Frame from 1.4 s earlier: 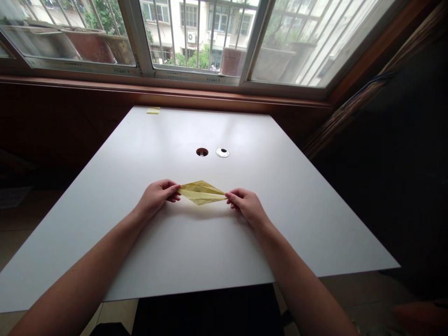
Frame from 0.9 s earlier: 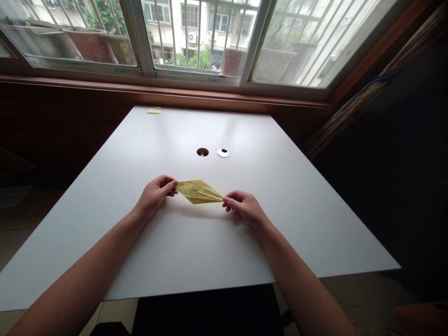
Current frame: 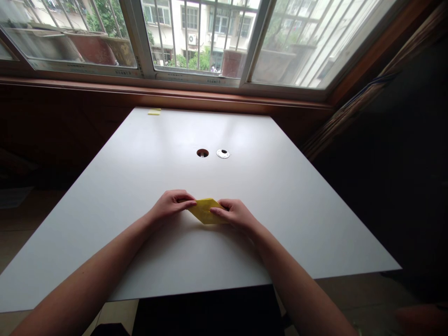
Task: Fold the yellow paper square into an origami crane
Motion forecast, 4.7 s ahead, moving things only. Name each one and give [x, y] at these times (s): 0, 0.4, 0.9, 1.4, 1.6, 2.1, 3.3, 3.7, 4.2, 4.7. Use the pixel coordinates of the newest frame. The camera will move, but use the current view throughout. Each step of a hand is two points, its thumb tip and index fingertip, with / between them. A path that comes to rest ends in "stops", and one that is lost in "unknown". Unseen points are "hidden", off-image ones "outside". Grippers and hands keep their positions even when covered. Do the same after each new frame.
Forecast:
yellow origami paper: [206, 211] [206, 214] [208, 219] [199, 213] [199, 207] [198, 202] [203, 205] [204, 205] [206, 204] [208, 203]
left hand: [196, 203]/[196, 204] [196, 205]/[195, 207] [198, 204]/[194, 209] [190, 193]/[187, 193] [190, 193]/[186, 177] [196, 199]/[184, 172] [197, 213]/[200, 209] [196, 227]/[198, 224] [197, 223]/[194, 223] [195, 227]/[202, 226]
right hand: [212, 210]/[217, 216] [213, 208]/[211, 210] [210, 209]/[211, 210] [214, 213]/[210, 201] [212, 214]/[211, 202] [208, 215]/[212, 209] [213, 214]/[209, 215] [209, 218]/[206, 218] [211, 214]/[210, 214] [214, 211]/[214, 210]

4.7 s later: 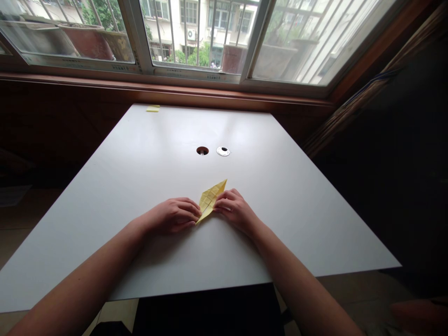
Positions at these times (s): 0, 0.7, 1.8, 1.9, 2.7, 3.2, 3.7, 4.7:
yellow origami paper: [209, 201] [208, 201] [205, 206] [204, 205] [207, 213] [209, 210] [205, 205] [209, 200]
left hand: [195, 226]/[202, 224] [196, 219]/[205, 217] [188, 199]/[191, 196] [190, 202]/[192, 197] [196, 208]/[200, 206] [196, 218]/[199, 214] [196, 214]/[198, 213] [192, 212]/[196, 211]
right hand: [215, 209]/[214, 209] [213, 214]/[212, 210] [217, 213]/[206, 207] [216, 214]/[206, 206] [214, 207]/[211, 199] [218, 205]/[216, 201] [213, 218]/[211, 212] [226, 202]/[222, 200]

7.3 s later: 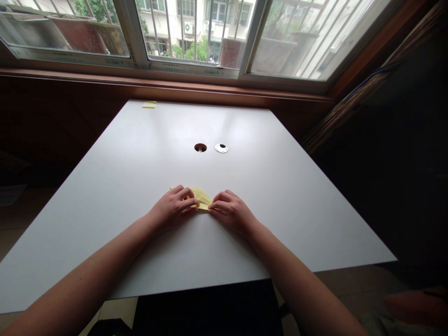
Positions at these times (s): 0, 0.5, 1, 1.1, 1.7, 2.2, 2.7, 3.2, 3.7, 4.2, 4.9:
yellow origami paper: [202, 199] [201, 198] [200, 196] [199, 196] [197, 196] [199, 198] [208, 199] [205, 213] stops
left hand: [196, 208]/[198, 206] [196, 204]/[194, 205] [194, 199]/[192, 201] [194, 198]/[191, 201] [191, 196]/[191, 196] [191, 196]/[191, 194] [196, 205]/[198, 199] [194, 203]/[199, 202] [193, 204]/[196, 206] [184, 204]/[188, 203] [192, 206]/[192, 208]
right hand: [211, 211]/[210, 211] [211, 209]/[212, 209] [210, 208]/[210, 208] [210, 208]/[211, 209] [213, 212]/[206, 210] [209, 220]/[202, 221] [208, 223]/[200, 225] [210, 205]/[207, 205] [207, 206]/[204, 206] [210, 206]/[206, 205] [210, 207]/[207, 206]

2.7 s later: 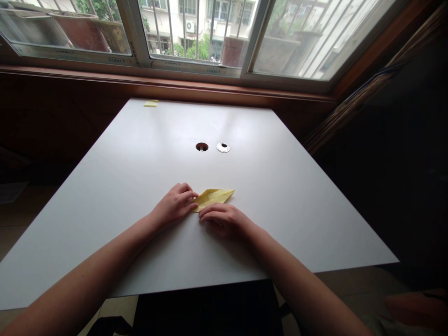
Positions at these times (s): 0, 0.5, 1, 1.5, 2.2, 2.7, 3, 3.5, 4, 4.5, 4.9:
yellow origami paper: [209, 199] [206, 212] [206, 213] [206, 212] [206, 213] [206, 215] [206, 215] [206, 215] [209, 215] [215, 215] [219, 211]
left hand: [197, 204]/[199, 199] [196, 202]/[200, 201] [194, 203]/[197, 205] [185, 203]/[190, 202] [193, 206]/[194, 207] [195, 206]/[195, 208] [194, 205]/[196, 207] [191, 208]/[201, 208] [190, 210]/[198, 210] [196, 217]/[205, 209] [201, 219]/[211, 212]
right hand: [210, 223]/[201, 224] [212, 205]/[209, 204] [208, 205]/[205, 205] [212, 205]/[207, 204] [212, 207]/[208, 205] [209, 209]/[203, 207] [212, 210]/[202, 205] [213, 217]/[204, 208] [220, 216]/[210, 210] [230, 214]/[219, 208] [233, 207]/[224, 198]

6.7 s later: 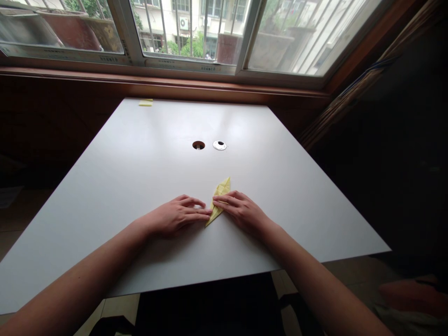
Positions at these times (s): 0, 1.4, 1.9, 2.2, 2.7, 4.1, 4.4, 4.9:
left hand: [193, 222]/[212, 218] [199, 223]/[215, 218] [197, 223]/[214, 219] [199, 223]/[212, 215] [200, 213]/[214, 199] [201, 231]/[216, 213] [200, 237]/[215, 219] [199, 238]/[215, 224]
right hand: [225, 209]/[213, 202] [225, 208]/[212, 200] [223, 203]/[215, 190] [223, 204]/[214, 193] [222, 206]/[210, 194] [221, 205]/[210, 193] [222, 206]/[210, 196] [221, 203]/[209, 191]

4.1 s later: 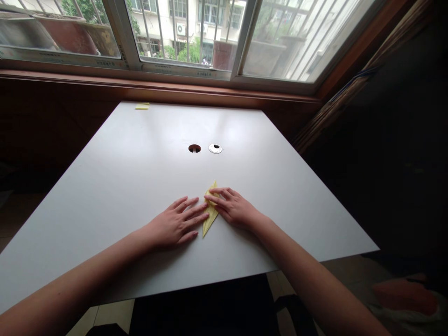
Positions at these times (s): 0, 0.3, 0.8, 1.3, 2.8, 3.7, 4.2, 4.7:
yellow origami paper: [211, 209] [210, 210] [210, 208] [210, 210] [206, 208] [205, 201] stops
left hand: [197, 234]/[211, 216] [195, 239]/[210, 222] [194, 241]/[210, 226] [194, 243]/[210, 230] [192, 224]/[204, 223] [192, 218]/[193, 222] [193, 222]/[193, 222] [193, 222]/[193, 222]
right hand: [216, 207]/[205, 196] [217, 208]/[205, 199] [216, 205]/[204, 194] [207, 205]/[205, 197] [215, 218]/[209, 213] [210, 213]/[205, 210] [209, 212]/[205, 211] [203, 213]/[203, 213]

